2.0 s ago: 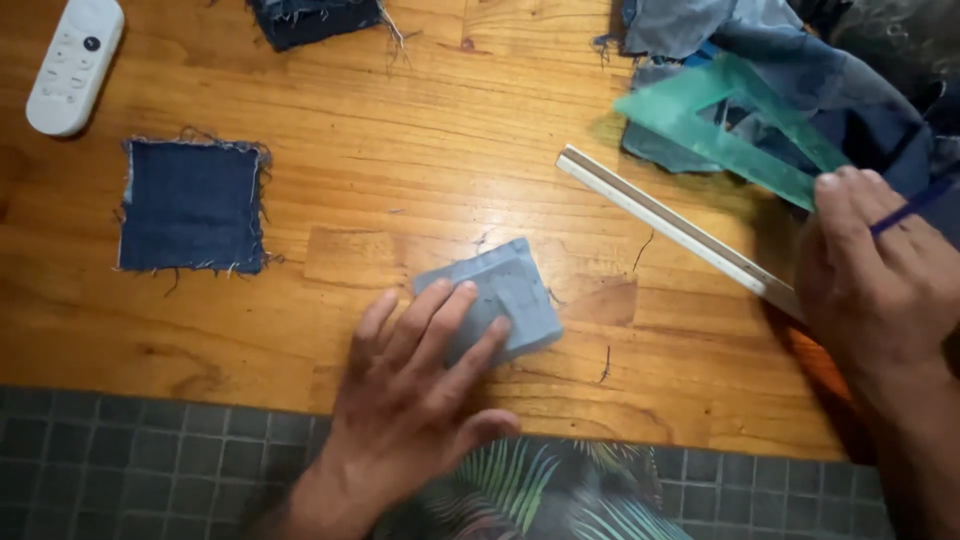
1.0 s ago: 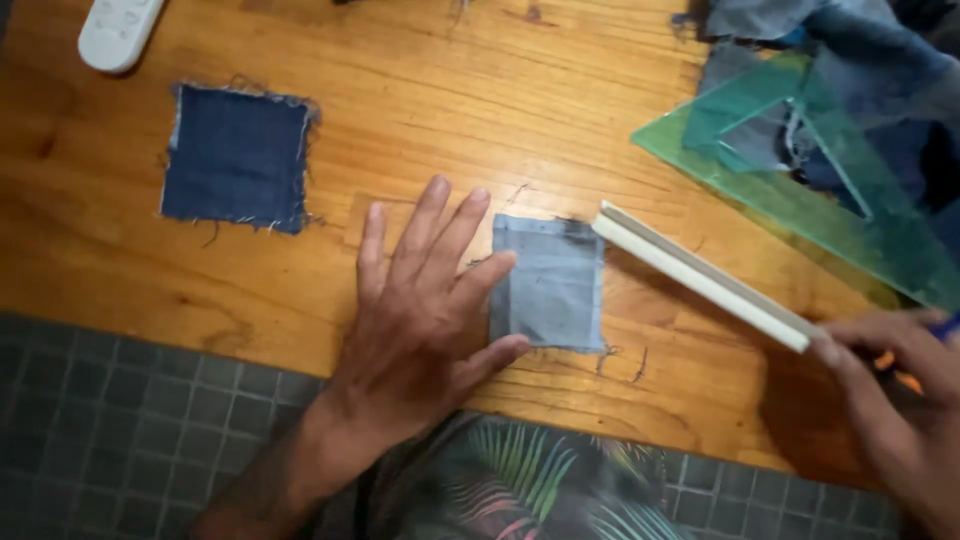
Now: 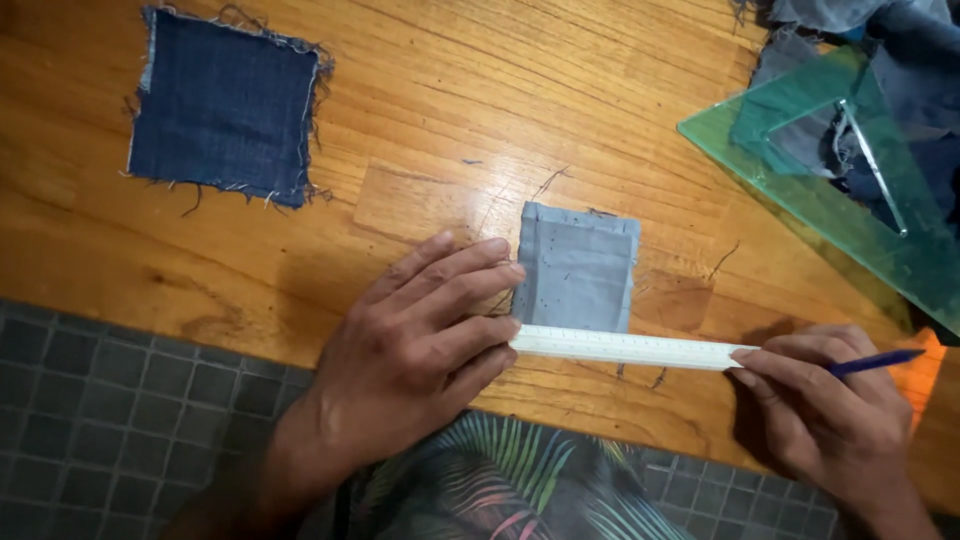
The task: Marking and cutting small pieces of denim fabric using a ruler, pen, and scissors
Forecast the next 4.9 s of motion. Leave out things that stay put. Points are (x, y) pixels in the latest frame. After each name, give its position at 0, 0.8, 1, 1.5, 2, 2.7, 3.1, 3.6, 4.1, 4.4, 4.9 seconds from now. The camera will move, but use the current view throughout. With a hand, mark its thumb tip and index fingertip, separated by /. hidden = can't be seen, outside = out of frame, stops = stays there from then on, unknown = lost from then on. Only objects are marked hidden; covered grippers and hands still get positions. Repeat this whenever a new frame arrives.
light blue denim square: (576, 276) (576, 276) (576, 276) (576, 276) (576, 276) (580, 279) (570, 312) (599, 330) (590, 330) stops
white triangular scale ruler: (693, 354) (699, 352) (700, 352) (699, 351) (700, 348) (761, 277) (749, 278) (638, 348) stops
blue pen: (867, 363) (759, 350) (737, 359) (748, 365) (742, 353) (843, 316) (857, 310) (735, 414) (732, 408) stops
left hand: (520, 338)/(513, 334) (526, 344)/(519, 337) (526, 345)/(522, 335) (525, 343)/(520, 336) (527, 344)/(523, 335) (560, 397)/(551, 314) (611, 481)/(588, 363) (606, 424)/(604, 334) (599, 448)/(613, 337) (605, 450)/(604, 338) (601, 447)/(602, 338)
right hand: (735, 372)/(740, 352) (751, 358)/(706, 333) (699, 350)/(680, 328) (702, 352)/(690, 351) (695, 343)/(690, 347) (781, 302)/(782, 296) (784, 328)/(802, 300) (676, 400)/(686, 369) (679, 398)/(689, 366) (681, 395)/(691, 359) (677, 393)/(683, 363)

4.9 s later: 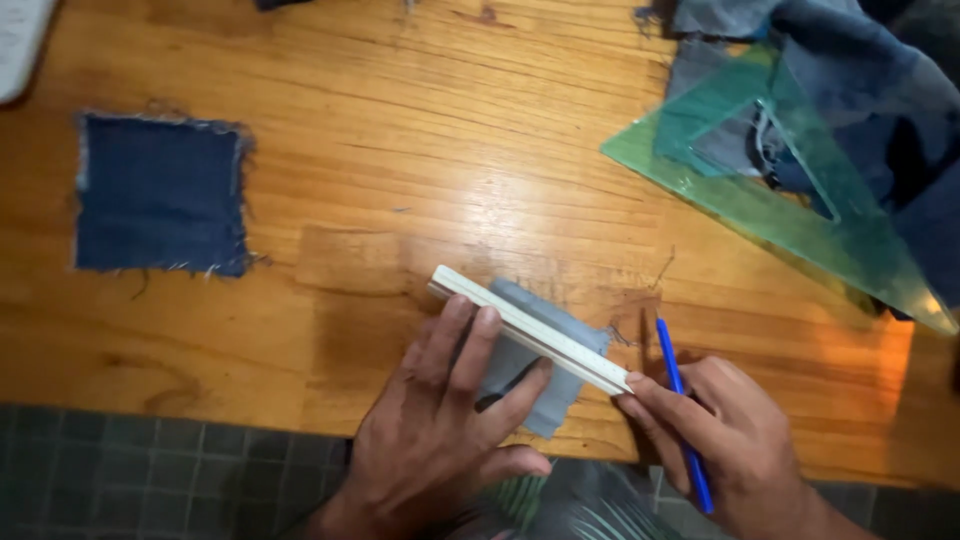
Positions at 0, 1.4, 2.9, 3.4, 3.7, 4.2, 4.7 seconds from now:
light blue denim square: (537, 354) (537, 354) (537, 354) (520, 348) (469, 355) (297, 300) (177, 190)
white triangular scale ruler: (585, 363) (579, 367) (593, 370) (630, 256) (625, 221) (638, 229) (638, 229)
blue pen: (684, 413) (681, 415) (760, 390) (737, 313) (705, 256) (338, 203) (212, 72)
left hand: (556, 472)/(548, 362) (556, 471)/(531, 365) (552, 441)/(566, 359) (528, 444)/(492, 387) (431, 359)/(375, 302) (231, 299)/(222, 264) (121, 153)/(53, 69)
right hand: (630, 406)/(630, 377) (627, 406)/(629, 385) (702, 390)/(694, 386) (675, 326)/(685, 307) (669, 275)/(663, 245) (318, 284)/(313, 235) (188, 150)/(188, 90)

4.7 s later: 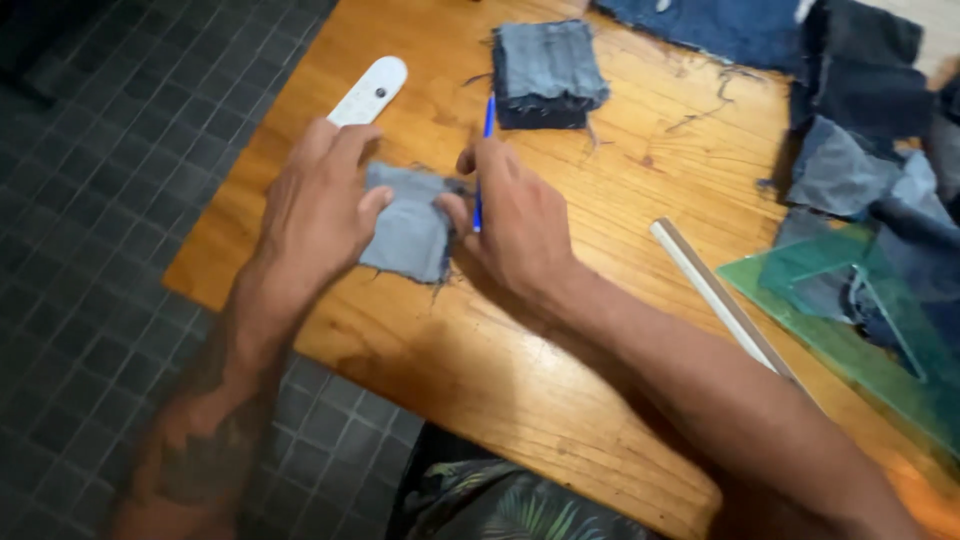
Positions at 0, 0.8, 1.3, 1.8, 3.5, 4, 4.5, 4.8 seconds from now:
blue pen: (483, 162) (690, 330) (592, 66) (663, 69) (625, 57) (616, 52) (658, 62) (803, 210)
light blue creased denim square: (549, 62) (569, 54) hidden hidden (678, 154) stops
gray-blue frayed denim square: hidden (567, 89) (567, 89) (567, 89) hidden hidden hidden (622, 278)
medium blue denim square: hidden hidden hidden hidden (552, 73) (552, 74) (534, 103) (534, 103)
left hand: (393, 193)/(385, 139) (557, 50)/(543, 52) unknown
right hand: (446, 202)/(466, 169) (658, 359)/(655, 326) (560, 118)/(559, 96) (607, 58)/(600, 25) (599, 74)/(583, 51) (602, 74)/(578, 54) (608, 70)/(605, 70) (729, 256)/(729, 255)

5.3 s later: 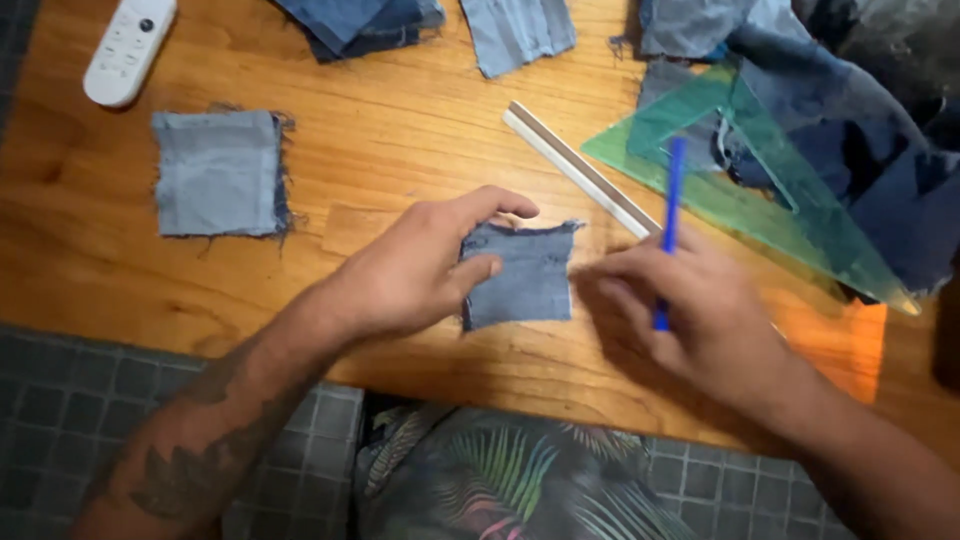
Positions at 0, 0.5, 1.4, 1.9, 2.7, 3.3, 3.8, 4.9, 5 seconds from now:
blue pen: (669, 231) (611, 204) (650, 208) (627, 246) (657, 222) (801, 294) (686, 279) (757, 315) (775, 297)
gray-blue frayed denim square: (518, 276) (519, 277) (522, 284) (550, 335) (574, 325) (566, 315) (573, 300) (565, 324) (562, 325)
left hand: (496, 265)/(529, 210) (531, 319)/(527, 234) (544, 325)/(491, 248) (556, 282)/(554, 298) (596, 302)/(580, 319) (583, 295)/(571, 312) (595, 299)/(577, 310) (567, 283)/(562, 322) (570, 285)/(556, 327)
right hand: (615, 285)/(593, 271) (579, 275)/(575, 272) (576, 283)/(586, 256) (574, 320)/(575, 293) (622, 296)/(609, 310) (612, 298)/(623, 290) (612, 289)/(634, 290) (596, 304)/(598, 281) (597, 294)/(600, 278)

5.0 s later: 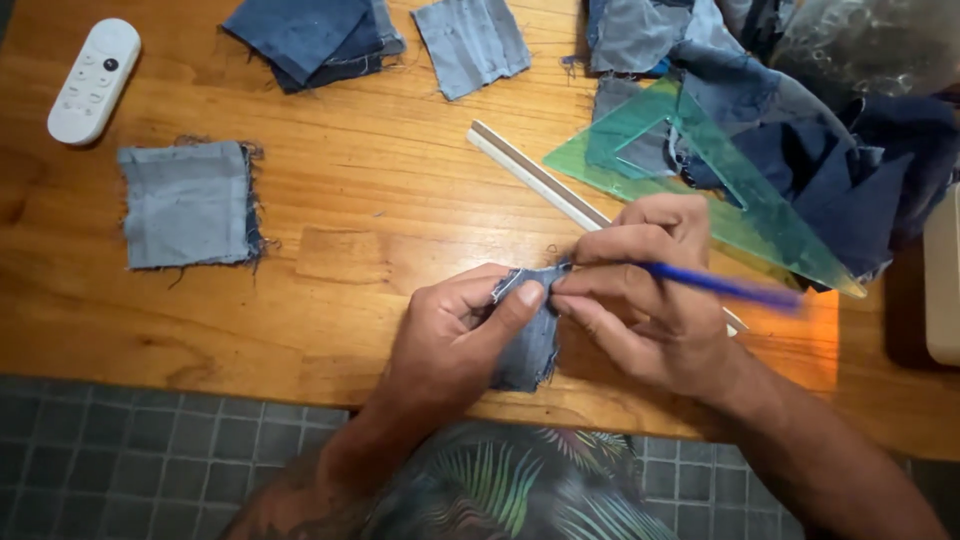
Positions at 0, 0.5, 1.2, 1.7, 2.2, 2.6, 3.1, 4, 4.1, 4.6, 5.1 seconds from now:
blue pen: (720, 285) (730, 304) (690, 194) (647, 196) (546, 278) (529, 336) stops
gray-blue frayed denim square: (526, 326) (527, 324) (535, 330) (532, 321) (435, 276) (417, 294) (454, 285) (442, 277) (446, 281) (459, 288) (462, 279)
blue-handled scissors: hidden hidden hidden hidden hidden hidden hidden (775, 135) (767, 167) (758, 202) (702, 269)
crumpled bunch of denim scraps: (758, 118) (758, 118) (758, 118) (758, 118) (758, 118) (758, 118) (744, 110) (712, 116) stops
left hand: (535, 289)/(525, 331) (529, 282)/(543, 312) (546, 294)/(528, 332) (535, 280)/(545, 300) (447, 282)/(437, 239) (423, 279)/(426, 267) (451, 262)/(457, 259) (456, 271)/(447, 246) (451, 264)/(428, 252) (467, 262)/(467, 263) (473, 269)/(460, 266)
right hand: (560, 295)/(561, 279) (561, 303)/(568, 282) (569, 277)/(570, 274) (575, 289)/(564, 249) (559, 345)/(534, 307) (683, 216)/(696, 183) (639, 65)/(652, 45) (785, 146)/(764, 108) (769, 193)/(753, 147) (788, 239)/(758, 194) unknown

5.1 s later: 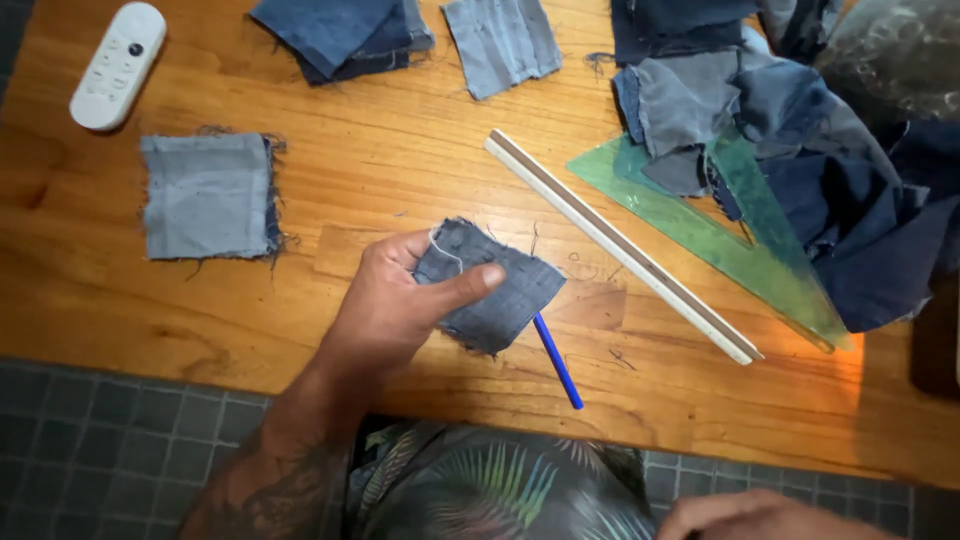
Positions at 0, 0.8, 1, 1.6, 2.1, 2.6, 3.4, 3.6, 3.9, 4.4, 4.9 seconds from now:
gray-blue frayed denim square: (489, 285) (525, 334) (525, 332) (524, 330) (533, 336) (539, 340) (543, 344) (547, 346) (537, 341) stops
blue-handled scissors: (733, 284) (621, 409) (616, 406) (622, 406) (616, 393) (614, 384) (622, 357) (637, 354) (657, 369) stops
left hand: (501, 276)/(487, 271) (557, 347)/(546, 292) (553, 348)/(543, 286) (553, 330)/(545, 289) (562, 344)/(547, 310) (564, 336)/(549, 331) (568, 344)/(564, 348) (568, 338)/(560, 352) (557, 330)/(550, 340) stops

